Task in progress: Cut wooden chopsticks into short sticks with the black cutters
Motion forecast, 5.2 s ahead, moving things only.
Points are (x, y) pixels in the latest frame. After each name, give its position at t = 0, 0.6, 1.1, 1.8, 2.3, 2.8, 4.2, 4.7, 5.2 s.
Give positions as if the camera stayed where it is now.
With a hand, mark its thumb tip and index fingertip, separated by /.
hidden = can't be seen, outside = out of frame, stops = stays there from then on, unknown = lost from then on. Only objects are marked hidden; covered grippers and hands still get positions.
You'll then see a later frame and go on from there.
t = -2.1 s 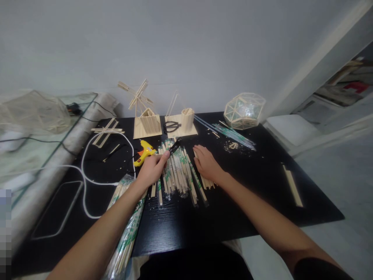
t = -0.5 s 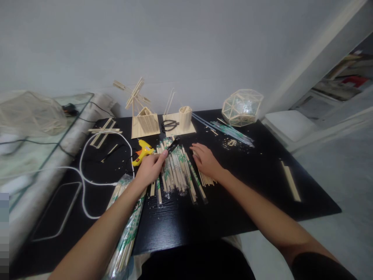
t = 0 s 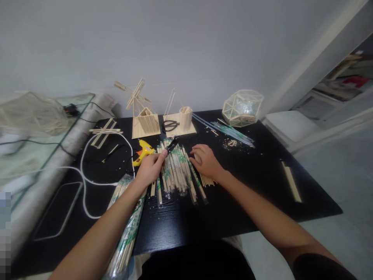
black cutters: (171, 146) (171, 146) (165, 146) (141, 142) (152, 144) (152, 143) (164, 149) (166, 151) (168, 152)
long wooden chopstick: hidden hidden hidden (181, 177) (183, 166) (184, 159) (195, 183) (201, 174) (201, 169)
long wooden chopstick: hidden hidden hidden (183, 178) (184, 167) (185, 161) (191, 181) (182, 197) (182, 197)
clear and green chopstick wrapper: hidden hidden hidden (172, 164) (175, 159) (178, 156) (177, 157) hidden hidden
left hand: (166, 151)/(163, 168) (166, 151)/(163, 167) (168, 153)/(165, 164) (159, 146)/(155, 154) (165, 150)/(160, 163) (163, 150)/(160, 159) (173, 158)/(167, 167) (169, 163)/(162, 168) (173, 158)/(169, 163)
right hand: (191, 158)/(190, 155) (189, 164)/(191, 166) (186, 162)/(188, 165) (176, 175)/(178, 182) (179, 167)/(181, 173) (193, 166)/(197, 172) (184, 177)/(185, 174) (193, 167)/(190, 158) (194, 168)/(187, 156)

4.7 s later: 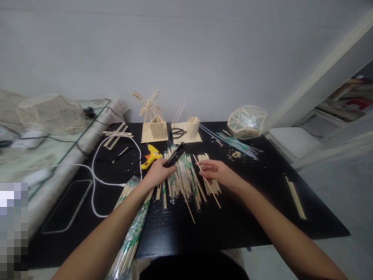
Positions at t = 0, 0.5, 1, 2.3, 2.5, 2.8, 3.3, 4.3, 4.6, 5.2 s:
black cutters: (174, 156) (176, 157) (185, 163) (188, 163) (188, 163) (188, 164) (188, 164) stops
long wooden chopstick: (207, 181) (207, 177) (208, 172) (205, 168) (205, 168) (205, 171) (205, 172) (208, 184) stops
left hand: (176, 168)/(169, 173) (180, 164)/(176, 168) (184, 169)/(179, 166) (186, 169)/(180, 170) (186, 169)/(179, 171) (186, 168)/(178, 172) (187, 168)/(177, 173) (186, 171)/(180, 172) (187, 172)/(181, 172) (187, 170)/(177, 176)
right hand: (199, 174)/(196, 165) (200, 175)/(193, 163) (202, 170)/(194, 161) (195, 164)/(196, 165) (195, 163)/(196, 165) (195, 163)/(197, 167) (195, 163)/(197, 168) (196, 167)/(197, 172) stops

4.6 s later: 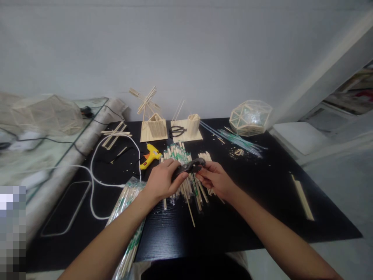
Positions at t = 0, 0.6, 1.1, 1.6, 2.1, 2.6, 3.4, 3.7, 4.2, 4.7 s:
left hand: (186, 173)/(180, 172) (187, 171)/(177, 177) (186, 169)/(176, 177) (185, 168)/(174, 177) (186, 169)/(176, 165) stops

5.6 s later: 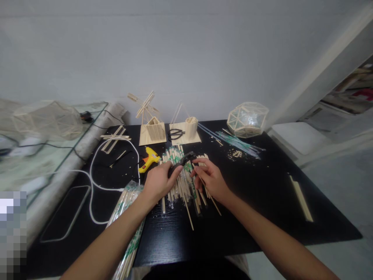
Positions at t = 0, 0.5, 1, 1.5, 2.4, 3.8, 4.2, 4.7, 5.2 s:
black cutters: (181, 163) (183, 164) (185, 165) (181, 164) (175, 160) (177, 161) (179, 163) (185, 171) (156, 151)
long wooden chopstick: (206, 188) (207, 188) (208, 188) (199, 182) (182, 163) (181, 163) (186, 161) (193, 165) (198, 165)
short wooden stick: hidden hidden hidden hidden hidden (200, 166) (200, 166) (199, 160) (202, 179)
left hand: (181, 166)/(172, 173) (183, 169)/(173, 175) (185, 171)/(176, 171) (181, 166)/(176, 177) (180, 169)/(177, 173) (180, 168)/(176, 174) (183, 171)/(179, 176) (189, 179)/(181, 185) (172, 165)/(167, 165)
right hand: (194, 167)/(193, 163) (193, 169)/(192, 166) (194, 168)/(194, 168) (207, 155)/(206, 159) (202, 169)/(203, 170) (204, 172)/(202, 171) (199, 161)/(198, 159) (197, 164)/(200, 161) (205, 165)/(204, 162)

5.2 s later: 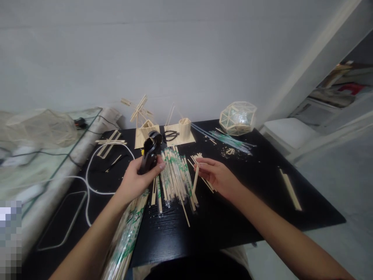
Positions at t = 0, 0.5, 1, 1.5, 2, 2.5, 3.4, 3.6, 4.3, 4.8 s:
black cutters: (150, 153) (188, 153) (189, 149) (186, 146) (190, 155) (191, 156) (183, 153) (179, 155) (187, 162) (186, 162)
long wooden chopstick: (191, 164) (196, 163) (197, 165) (195, 166) (197, 170) (197, 172) (197, 169) (197, 170) (200, 169) (200, 169)
short wooden stick: (196, 177) (200, 163) (198, 163) (197, 165) (197, 168) (197, 170) (198, 170) (198, 171) hidden hidden
left hand: (165, 165)/(161, 166) (201, 166)/(197, 159) (201, 161)/(196, 152) (197, 160)/(193, 154) (196, 166)/(193, 163) (198, 166)/(194, 166) (181, 161)/(181, 153) (177, 163)/(171, 153) (189, 170)/(178, 159) (188, 170)/(174, 166)
right hand: (198, 164)/(197, 161) (196, 171)/(195, 171) (195, 173)/(197, 175) (193, 175)/(192, 171) (193, 177)/(194, 176) (193, 177)/(196, 180) (193, 173)/(192, 175) (192, 173)/(191, 175) (191, 173)/(189, 174) (191, 173)/(188, 174)

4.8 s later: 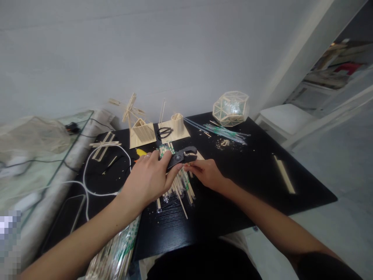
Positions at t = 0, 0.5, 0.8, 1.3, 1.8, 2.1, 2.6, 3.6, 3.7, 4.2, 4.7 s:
black cutters: (179, 157) (179, 158) (171, 155) (168, 166) (173, 164) (171, 163) (172, 163) (173, 171) (173, 170) (174, 165) (177, 169)
long wooden chopstick: (194, 163) (194, 164) (196, 171) (196, 186) (191, 180) (187, 177) (187, 176) (194, 194) (194, 193) (192, 181) (194, 194)
left hand: (180, 165)/(167, 162) (180, 166)/(166, 163) (172, 162)/(157, 161) (169, 168)/(164, 174) (169, 169)/(165, 173) (168, 167)/(163, 176) (169, 168)/(164, 174) (167, 176)/(169, 174) (167, 174)/(168, 175) (171, 169)/(165, 176) (174, 173)/(166, 183)
right hand: (185, 168)/(183, 169) (185, 168)/(185, 169) (187, 170)/(186, 168) (188, 172)/(190, 170) (181, 162)/(181, 171) (176, 166)/(178, 172) (177, 165)/(180, 173) (179, 175)/(182, 182) (179, 174)/(183, 181) (177, 167)/(180, 171) (182, 177)/(179, 164)

